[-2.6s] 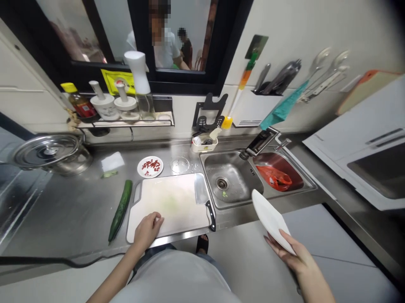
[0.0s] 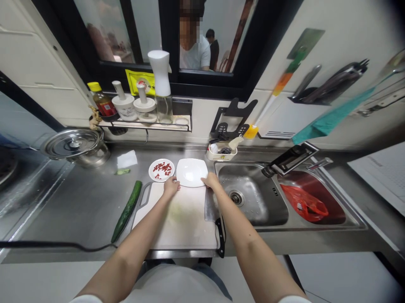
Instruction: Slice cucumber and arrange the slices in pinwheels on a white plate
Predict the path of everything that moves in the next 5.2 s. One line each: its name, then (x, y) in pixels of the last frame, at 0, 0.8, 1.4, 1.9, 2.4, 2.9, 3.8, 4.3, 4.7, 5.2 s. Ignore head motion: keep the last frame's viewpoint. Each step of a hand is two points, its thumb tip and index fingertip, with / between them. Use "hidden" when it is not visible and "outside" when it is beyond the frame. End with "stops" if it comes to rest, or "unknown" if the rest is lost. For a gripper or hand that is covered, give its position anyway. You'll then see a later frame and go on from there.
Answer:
long green cucumber: (127, 211) (127, 211) (125, 213) (128, 208) (136, 203) (153, 215) stops
black-handled kitchen knife: (215, 218) (215, 218) (215, 218) (215, 217) (215, 218) (215, 219) (208, 225) (189, 221) (185, 221) (185, 222)
left hand: (179, 182)/(179, 179) (178, 181)/(176, 178) (143, 193)/(141, 189) (138, 196)/(132, 190) (143, 200)/(143, 192) (160, 211)/(163, 202) (163, 212)/(168, 205) (166, 211)/(175, 203) stops
right hand: (202, 179)/(205, 177) (203, 176)/(208, 173) (216, 212)/(221, 214) (214, 216)/(220, 219) (215, 216)/(220, 219) (214, 217)/(220, 219) (206, 220)/(204, 219) (191, 220)/(189, 219) (188, 221)/(187, 220) (187, 222)/(186, 221)

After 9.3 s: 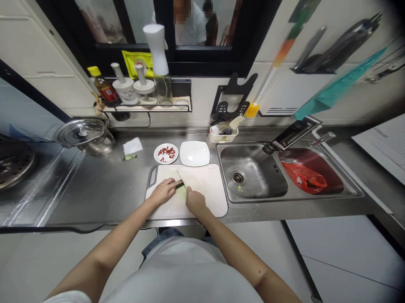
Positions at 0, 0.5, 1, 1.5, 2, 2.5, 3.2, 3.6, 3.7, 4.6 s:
black-handled kitchen knife: (188, 192) (191, 199) (187, 192) (192, 200) (202, 196) (204, 194) (207, 196) stops
thin round cucumber slice: hidden hidden hidden hidden (187, 182) (184, 181) (168, 173) (159, 169) stops
left hand: (173, 187)/(182, 181) (173, 187)/(182, 181) (173, 187)/(182, 181) (173, 187)/(182, 181) (174, 184)/(178, 178) (174, 175)/(176, 172) (173, 174)/(170, 174) (161, 170)/(161, 167) stops
right hand: (190, 194)/(188, 192) (196, 203)/(193, 200) (190, 194)/(187, 191) (196, 205)/(192, 201) (204, 200)/(201, 194) (206, 200)/(205, 188) (210, 201)/(207, 190) stops

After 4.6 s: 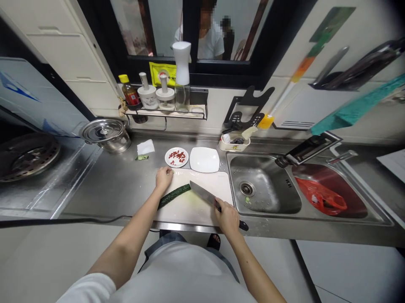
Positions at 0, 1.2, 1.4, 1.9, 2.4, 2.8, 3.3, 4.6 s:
black-handled kitchen knife: (216, 203) (198, 199) (198, 199) (200, 204) (201, 205) (198, 201) stops
left hand: (171, 171)/(172, 171) (186, 189)/(190, 186) stops
right hand: (217, 206)/(215, 199) (201, 200)/(199, 200) (202, 201)/(200, 201) (204, 208)/(201, 206) (205, 209)/(202, 207) (202, 203)/(198, 203) (202, 205)/(199, 204) (201, 207)/(198, 206)

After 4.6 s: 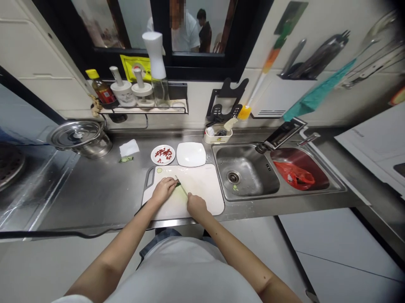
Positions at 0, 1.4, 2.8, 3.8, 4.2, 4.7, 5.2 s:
black-handled kitchen knife: (188, 197) (189, 198) (193, 204) (202, 205) (203, 200) stops
thin round cucumber slice: hidden hidden hidden hidden (186, 186) (184, 186) (166, 173)
left hand: (176, 184)/(179, 182) (176, 184)/(179, 183) (177, 185)/(180, 184) (176, 181)/(178, 180) (181, 181)/(181, 177) (186, 186)/(185, 184) (167, 173)/(166, 172)
right hand: (192, 200)/(189, 199) (192, 201)/(190, 200) (197, 208)/(194, 206) (205, 205)/(202, 204) (207, 203)/(203, 196) stops

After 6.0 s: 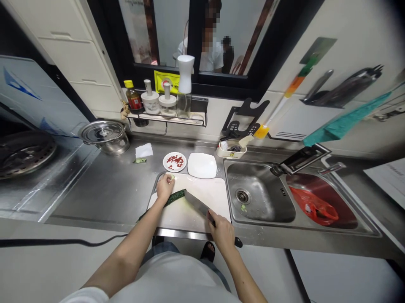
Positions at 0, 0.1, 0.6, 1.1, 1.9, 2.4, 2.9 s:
black-handled kitchen knife: (209, 215) (210, 214) (209, 213) (198, 207) (195, 205) (194, 205) (196, 211)
left hand: (172, 180)/(171, 178) (172, 181)/(171, 179) (179, 191)/(178, 188) (179, 193)/(183, 190) stops
right hand: (212, 221)/(209, 209) (212, 220)/(209, 209) (209, 214)/(206, 213) (198, 206)/(198, 208) (196, 206)/(195, 207) (196, 207)/(195, 208) (199, 213)/(198, 213)

